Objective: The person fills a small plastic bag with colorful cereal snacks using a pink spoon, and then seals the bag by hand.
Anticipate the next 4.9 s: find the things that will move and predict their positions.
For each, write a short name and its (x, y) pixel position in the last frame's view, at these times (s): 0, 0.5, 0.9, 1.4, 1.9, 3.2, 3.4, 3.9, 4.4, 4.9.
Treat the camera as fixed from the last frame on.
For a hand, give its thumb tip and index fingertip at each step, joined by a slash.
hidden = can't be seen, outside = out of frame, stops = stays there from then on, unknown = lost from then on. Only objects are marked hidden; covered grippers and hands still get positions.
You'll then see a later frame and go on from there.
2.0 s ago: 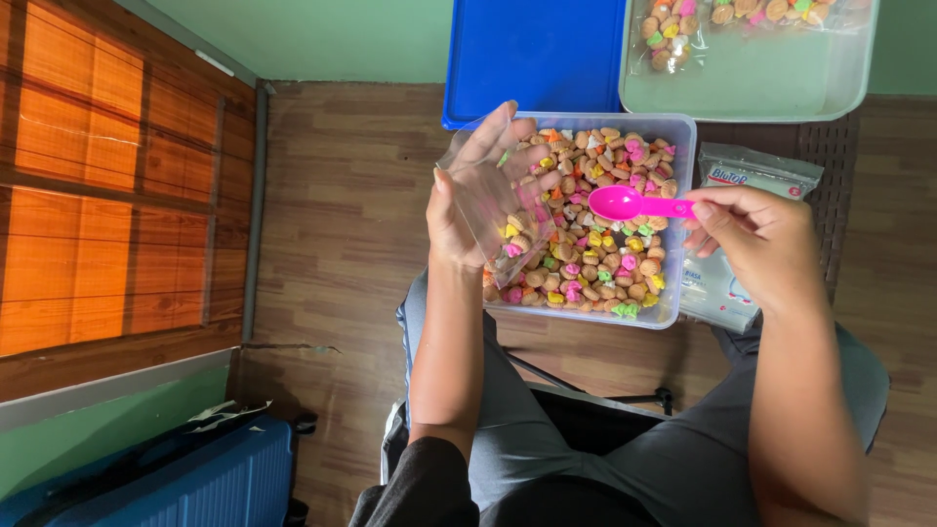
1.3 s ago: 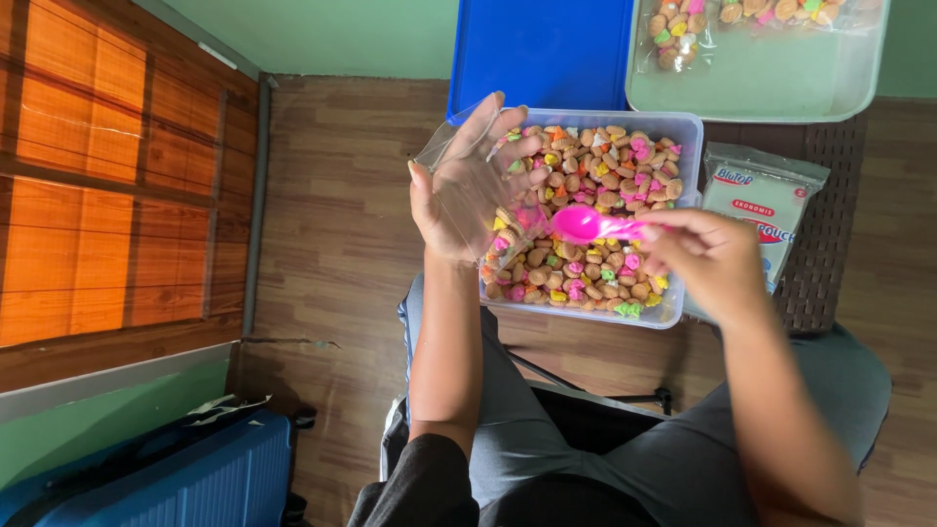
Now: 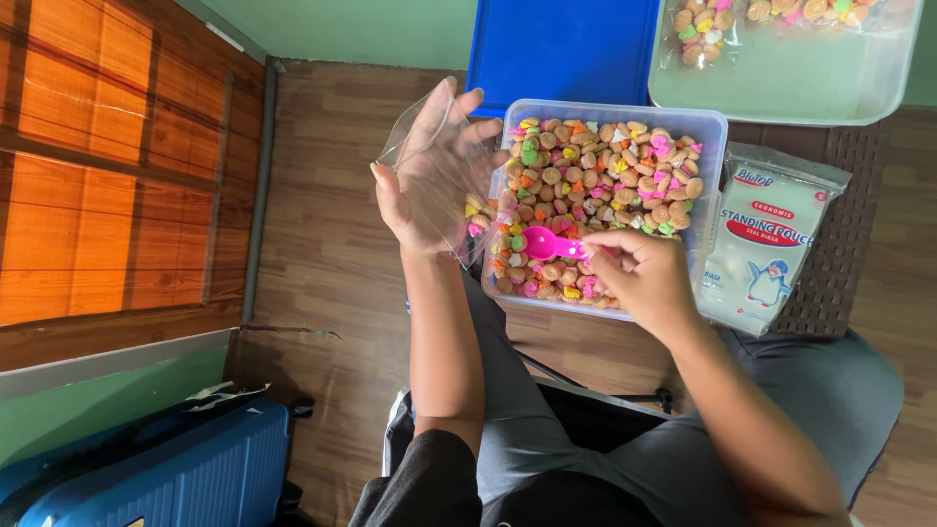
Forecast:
pink plastic spoon: (558, 246) (544, 250) (611, 223) (731, 218) (705, 240) (722, 230) (758, 230) (758, 230) (749, 230) (756, 227)
small clear plastic bag: (441, 179) (442, 179) (487, 188) (608, 211) (621, 222) (610, 209) (579, 219) (567, 215) (546, 227) (544, 221)
green-topped snack piece: (518, 243) (524, 250) (583, 222) (687, 208) (664, 221) hidden hidden hidden (548, 244) (554, 233)
left hand: (374, 167)/(449, 90) (380, 171)/(455, 90) (463, 201)/(504, 93) (626, 275)/(637, 157) (626, 274)/(660, 167) (647, 246)/(640, 146) (601, 169)/(615, 140) (570, 172)/(591, 123) (512, 192)/(595, 133) (486, 176)/(572, 121)
right hand: (589, 258)/(584, 243) (585, 255)/(579, 244) (666, 225)/(665, 209) (829, 238)/(837, 228) (735, 266)/(755, 238) (776, 266)/(792, 255) (828, 275)/(844, 265) (828, 274)/(843, 270) (816, 274)/(836, 270) (824, 274)/(840, 269)

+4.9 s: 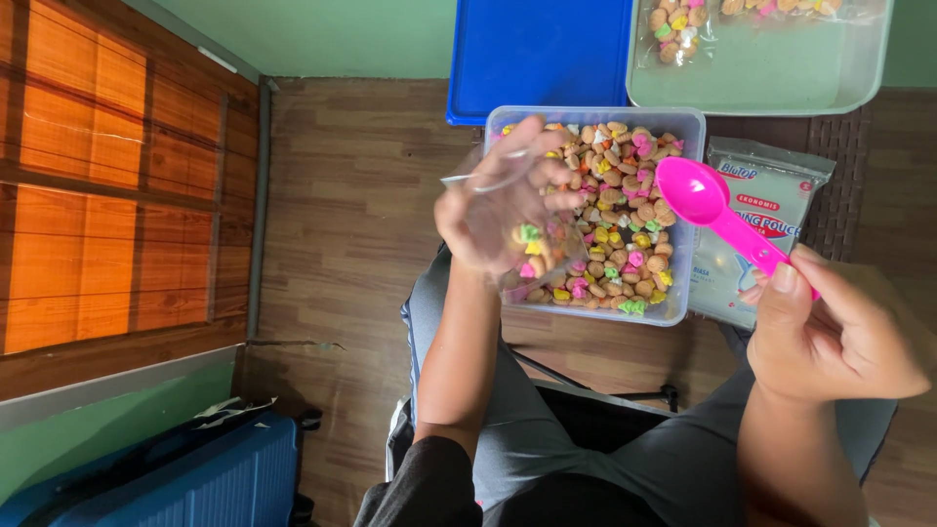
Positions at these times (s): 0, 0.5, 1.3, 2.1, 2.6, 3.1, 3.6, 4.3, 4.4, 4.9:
pink plastic spoon: (723, 218) (678, 229) (709, 216) (666, 197) (660, 200) (623, 196) (608, 199) (643, 157) (638, 147) (629, 147)
small clear plastic bag: (515, 222) (513, 210) (522, 201) (469, 198) (483, 207) (482, 202) (480, 199) (481, 198) (483, 196) (493, 200)
green-topped snack piece: (529, 234) (529, 229) (531, 218) (497, 226) stops
left hand: (457, 182)/(536, 124) (437, 158)/(526, 94) (481, 181)/(513, 101) (390, 170)/(480, 98) (418, 178)/(478, 105) (427, 175)/(488, 105) (421, 183)/(492, 105) (424, 181)/(493, 101) (428, 180)/(498, 100) (457, 189)/(510, 102)
right hand: (790, 261)/(805, 256) (734, 253)/(750, 238) (766, 236)/(782, 227) (703, 214)/(709, 191) (696, 211)/(700, 192) (657, 214)/(650, 194) (655, 217)/(634, 203) (680, 176)/(672, 162) (668, 166)/(662, 155) (650, 175)/(639, 172)

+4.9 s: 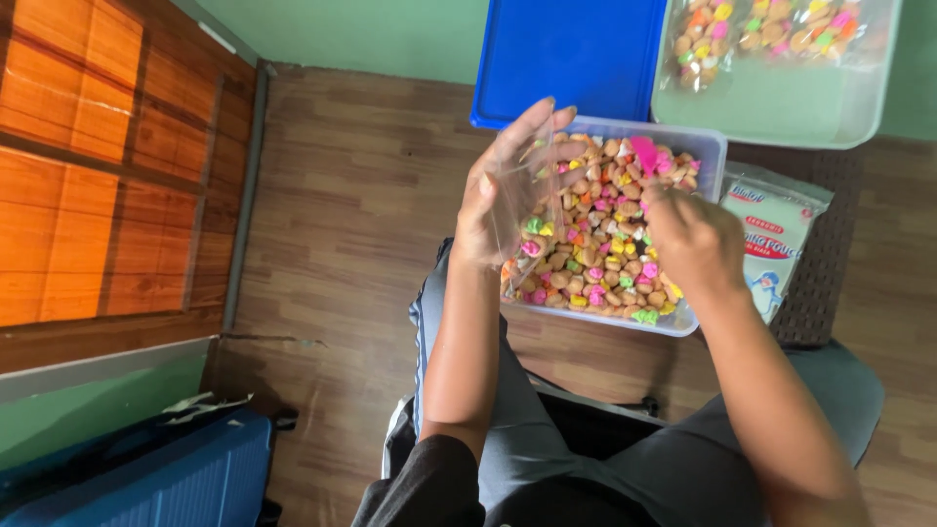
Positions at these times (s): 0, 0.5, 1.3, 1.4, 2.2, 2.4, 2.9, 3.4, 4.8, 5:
pink plastic spoon: (647, 161) (662, 164) (647, 158) (656, 158) (769, 191) (732, 201) (674, 231) (652, 243) (769, 202) (701, 179)
small clear plastic bag: (524, 202) (527, 202) (525, 203) (529, 201) (604, 213) (618, 213) (622, 222) (638, 236) (589, 226) (568, 225)
white-topped snack piece: hidden hidden (617, 153) (627, 153) (708, 178) (675, 181) hidden hidden hidden (589, 243)
left hand: (493, 189)/(546, 107) (487, 184)/(549, 106) (489, 187)/(553, 107) (495, 188)/(553, 110) (619, 249)/(637, 155) (648, 265)/(639, 149) (657, 253)/(638, 169) (660, 280)/(668, 183) (585, 211)/(602, 124) (528, 187)/(588, 114)
right hand: (665, 189)/(656, 186) (671, 199)/(666, 187) (686, 165)/(677, 156) (697, 167)/(692, 158) (875, 219)/(890, 206) (814, 240)/(830, 226) (731, 268)/(740, 259) (709, 259)/(701, 247) (863, 246)/(885, 230) (766, 197)/(772, 167)

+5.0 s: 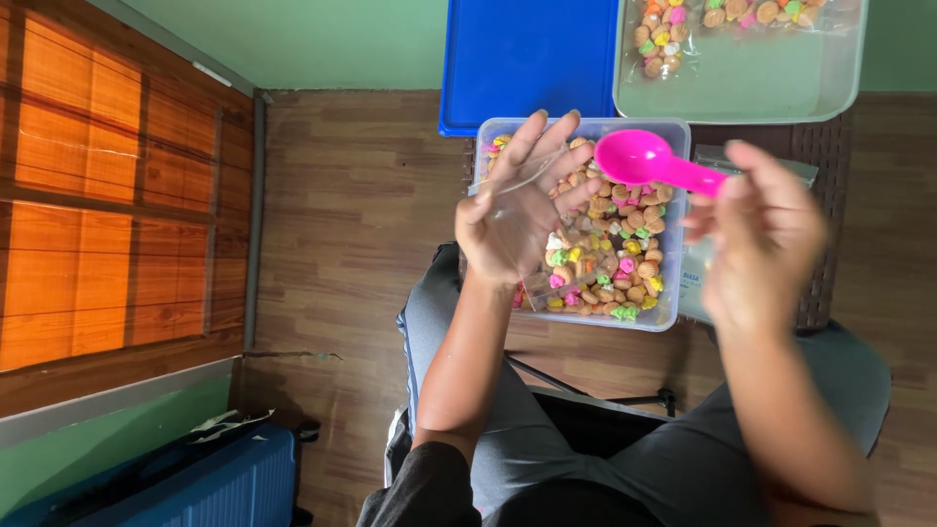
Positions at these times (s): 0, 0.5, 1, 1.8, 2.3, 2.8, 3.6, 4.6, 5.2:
pink plastic spoon: (665, 168) (664, 149) (671, 145) (700, 190) (640, 223) (649, 217) (645, 206) (600, 236) (592, 243)
small clear plastic bag: (533, 227) (534, 229) (582, 216) (574, 201) (570, 201) (554, 198) (495, 201) (508, 198) (486, 199)
white-topped snack piece: (555, 243) (548, 251) (590, 235) (591, 208) (589, 206) (560, 206) (509, 205) hidden (511, 217)
left hand: (488, 193)/(542, 115) (484, 202)/(544, 125) (529, 185)/(574, 120) (508, 186)/(594, 124) (505, 191)/(581, 118) (506, 198)/(563, 114) (472, 203)/(502, 121) (487, 218)/(521, 119) (417, 196)/(518, 122)
right hand: (728, 182)/(736, 150) (697, 196)/(695, 166) (671, 207)/(674, 205) (695, 234)/(686, 220) (661, 259)/(651, 247) (675, 241)/(666, 228) (685, 189)/(684, 190) (626, 227)/(622, 221) (607, 234)/(600, 229)

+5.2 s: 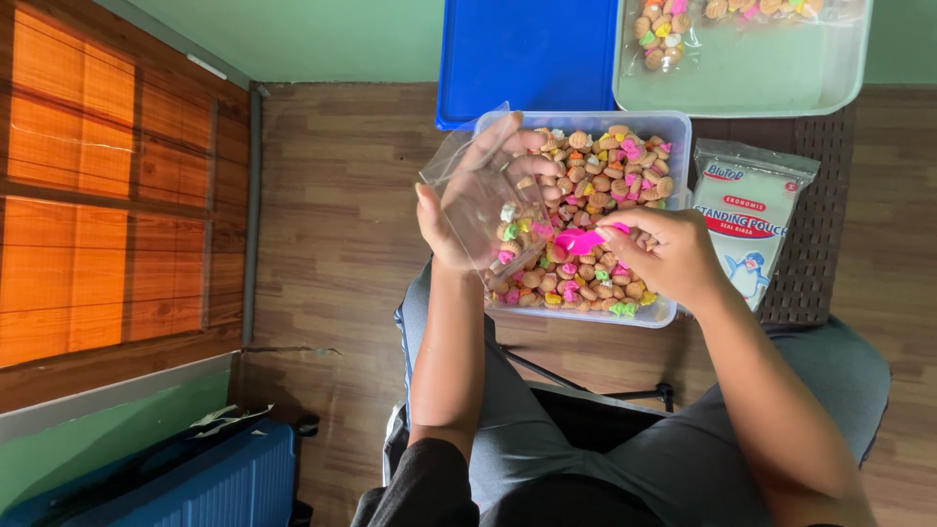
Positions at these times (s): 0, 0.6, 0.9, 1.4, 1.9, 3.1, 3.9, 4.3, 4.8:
pink plastic spoon: (591, 239) (583, 236) (615, 224) (736, 201) (652, 230) (644, 230) (660, 193) (651, 212) (635, 213)
small clear plastic bag: (483, 195) (486, 187) (504, 191) (585, 215) (598, 211) (618, 237) (637, 185) (628, 203) (615, 205)
yellow-topped snack piece: hidden (548, 254) (567, 242) (656, 194) hidden hidden (591, 211) (587, 227) (582, 222)
left hand: (412, 192)/(516, 116) (432, 178)/(512, 110) (488, 190)/(521, 112) (601, 274)/(605, 162) (624, 245)/(593, 158) (648, 271)/(645, 191) (522, 150)/(567, 128) (533, 155)/(558, 163) (530, 153)/(552, 164)
right hand: (607, 229)/(599, 225) (619, 213)/(611, 216) (654, 200)/(653, 193) (834, 198)/(852, 197) (685, 257)/(703, 253) (651, 217)/(642, 220) (731, 188)/(717, 174) (714, 204)/(705, 201) (689, 221)/(688, 221)

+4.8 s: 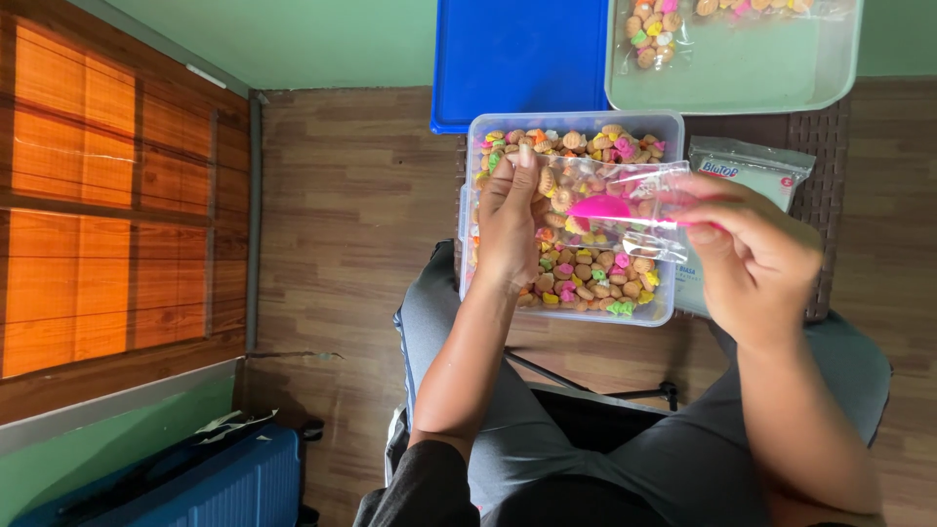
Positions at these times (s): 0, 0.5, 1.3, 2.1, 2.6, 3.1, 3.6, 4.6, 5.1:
pink plastic spoon: (627, 214) (643, 219) (674, 196) (674, 193) (660, 211) (737, 196) (654, 220) (632, 235) (654, 223)
small clear plastic bag: (608, 206) (617, 214) (648, 190) (616, 187) (617, 206) (542, 195) (520, 201) (497, 199) (529, 200)
yellow-topped snack piece: (575, 224) hidden hidden hidden hidden hidden hidden (506, 227) hidden
left hand: (522, 156)/(544, 166) (526, 160)/(549, 157) (621, 247)/(574, 126) (588, 239)/(578, 143) (647, 255)/(603, 148) (590, 247)/(534, 141) (510, 226)/(535, 138) (426, 186)/(533, 128) (521, 202)/(548, 140)
right hand: (680, 222)/(679, 221) (702, 214)/(700, 214) (747, 176)/(737, 179) (763, 180)/(745, 180) (730, 206)/(722, 203) (849, 199)/(827, 198) (667, 208)/(668, 195) (638, 200)/(630, 195) (679, 182)/(681, 168)

